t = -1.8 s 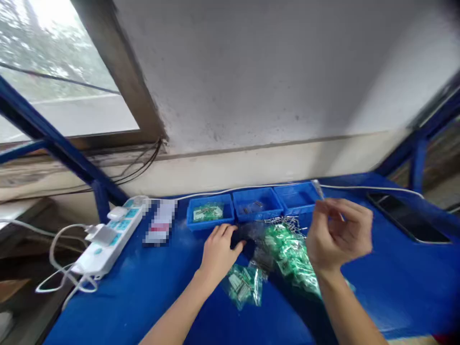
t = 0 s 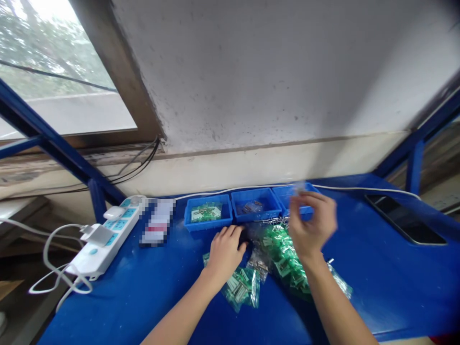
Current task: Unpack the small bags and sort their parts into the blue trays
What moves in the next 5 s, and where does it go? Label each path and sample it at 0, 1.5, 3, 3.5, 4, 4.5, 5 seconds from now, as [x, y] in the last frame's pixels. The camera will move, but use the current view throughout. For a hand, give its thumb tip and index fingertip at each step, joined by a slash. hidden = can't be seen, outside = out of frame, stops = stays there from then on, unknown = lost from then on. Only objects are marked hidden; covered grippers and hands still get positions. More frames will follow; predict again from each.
small clear bag of metal parts: [299, 192] [253, 217] [235, 229] [234, 235] [317, 200] [234, 232] [237, 234]
left hand: [243, 242]/[245, 231] [244, 250]/[249, 242] [220, 226]/[235, 240] [224, 234]/[226, 234] [237, 246]/[237, 236] [226, 236]/[230, 234] [231, 242]/[238, 238]
right hand: [292, 201]/[294, 198] [263, 215]/[263, 216] [244, 238]/[239, 225] [245, 227]/[243, 235] [328, 197]/[332, 204] [242, 227]/[241, 243] [246, 230]/[244, 232]

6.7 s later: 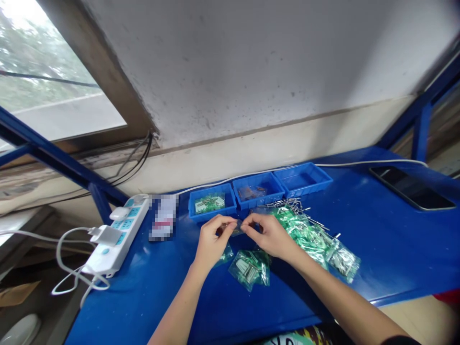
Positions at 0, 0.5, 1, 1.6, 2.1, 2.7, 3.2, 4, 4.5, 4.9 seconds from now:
small clear bag of metal parts: [238, 227] [234, 228] [236, 219] [238, 224] [251, 203] hidden hidden hidden hidden hidden
small clear bag of metal parts: [265, 246] [265, 246] [265, 246] [265, 246] [265, 246] [255, 235] [239, 229] [239, 233] [245, 221] [240, 228]
left hand: [234, 224]/[236, 224] [227, 215]/[236, 231] [232, 221]/[233, 218] [235, 224]/[238, 221] [234, 226]/[238, 213] [249, 233]/[249, 234] [235, 220]/[232, 223] [237, 223]/[236, 226] [237, 228]/[235, 215] [236, 222]/[237, 226]
right hand: [243, 227]/[242, 232] [244, 229]/[245, 233] [247, 224]/[243, 207] [251, 226]/[242, 222] [258, 209]/[259, 195] [255, 212]/[249, 205] [244, 227]/[242, 229] [245, 230]/[242, 233] [249, 217]/[249, 219] [246, 224]/[241, 226]

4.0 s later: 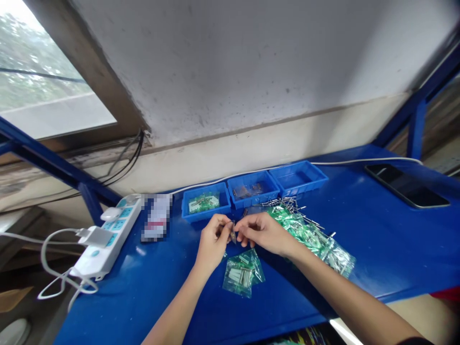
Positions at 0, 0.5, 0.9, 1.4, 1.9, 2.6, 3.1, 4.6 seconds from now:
small clear bag of metal parts: [233, 233] [239, 220] [233, 228] [234, 233] [232, 234] [238, 229] [232, 221] [232, 238]
left hand: [231, 223]/[230, 226] [229, 228]/[227, 215] [229, 221]/[230, 225] [230, 221]/[230, 225] [230, 221]/[229, 224] [228, 231]/[236, 231] [224, 220]/[232, 221] [228, 227]/[227, 234]
right hand: [237, 230]/[235, 233] [242, 217]/[242, 218] [239, 224]/[234, 225] [238, 228]/[225, 225] [237, 230]/[225, 226] [240, 216]/[235, 229] [243, 225]/[237, 228] [236, 224]/[232, 225]

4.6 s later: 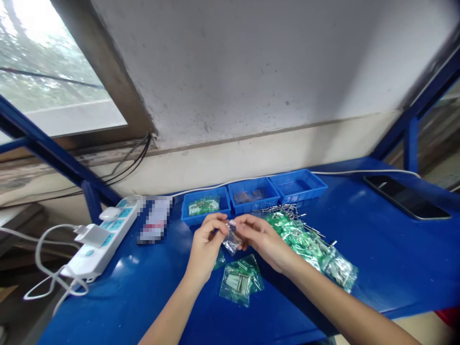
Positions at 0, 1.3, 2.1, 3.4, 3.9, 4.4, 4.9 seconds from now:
green bag of wall plugs and screws: [251, 273] [238, 231] [228, 226] [207, 213] [197, 209] stops
green bag of wall plugs and screws: [236, 285] [236, 285] [236, 285] [236, 285] [233, 247] [227, 230] [233, 230]
left hand: [227, 228]/[226, 236] [233, 236]/[238, 237] [226, 224]/[224, 223] [209, 212]/[208, 203] [221, 229]/[226, 227] [224, 233]/[221, 225] [226, 233]/[234, 240]
right hand: [236, 225]/[232, 227] [244, 218]/[244, 216] [239, 235]/[235, 231] [228, 319]/[211, 270] [246, 249]/[236, 250] [241, 243]/[233, 237] [244, 234]/[237, 233]

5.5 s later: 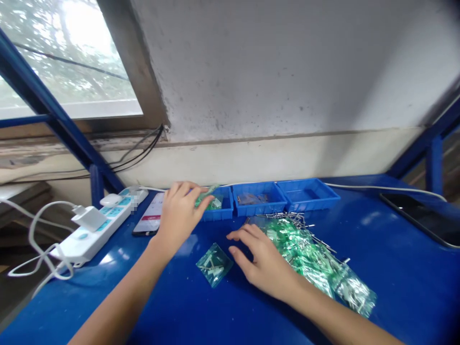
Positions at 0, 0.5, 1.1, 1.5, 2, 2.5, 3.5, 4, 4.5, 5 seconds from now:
green bag of wall plugs and screws: [214, 265] [215, 261] [227, 236] [237, 227] [218, 214] [216, 203] stops
small clear bag of metal parts: hidden hidden hidden hidden hidden [258, 226] [245, 239] [243, 253] [241, 242] [238, 240]
left hand: [208, 200]/[206, 197] [218, 221]/[220, 222] [224, 221]/[226, 228] [234, 244]/[240, 243] [216, 209]/[215, 211] [246, 251]/[248, 238] [242, 242]/[244, 239] [239, 240]/[241, 232] [229, 235]/[237, 242] [232, 225]/[234, 235]
right hand: [235, 248]/[226, 240] [229, 264]/[215, 243] [245, 247]/[232, 247] [241, 227]/[245, 246] [250, 237]/[229, 225] [279, 227]/[274, 222] [250, 236]/[247, 239] [248, 246]/[245, 248] [245, 229]/[243, 240] [248, 236]/[238, 238]

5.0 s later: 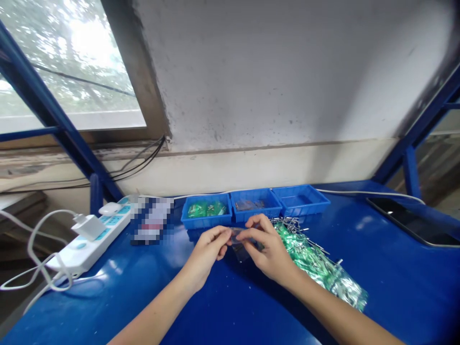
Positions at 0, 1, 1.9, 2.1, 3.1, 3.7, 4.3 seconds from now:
small clear bag of metal parts: [238, 243] [310, 179] [241, 235] [234, 234] [239, 230] [283, 193] [233, 223]
left hand: [232, 229]/[234, 239] [241, 255]/[237, 240] [236, 234]/[241, 242] [230, 226]/[234, 239] [232, 239]/[238, 242] [250, 248]/[254, 229] [230, 226]/[229, 228]
right hand: [247, 239]/[237, 241] [307, 194]/[311, 182] [251, 232]/[243, 233] [246, 243]/[234, 245] [244, 226]/[245, 245] [289, 198]/[288, 190] [246, 229]/[243, 218]

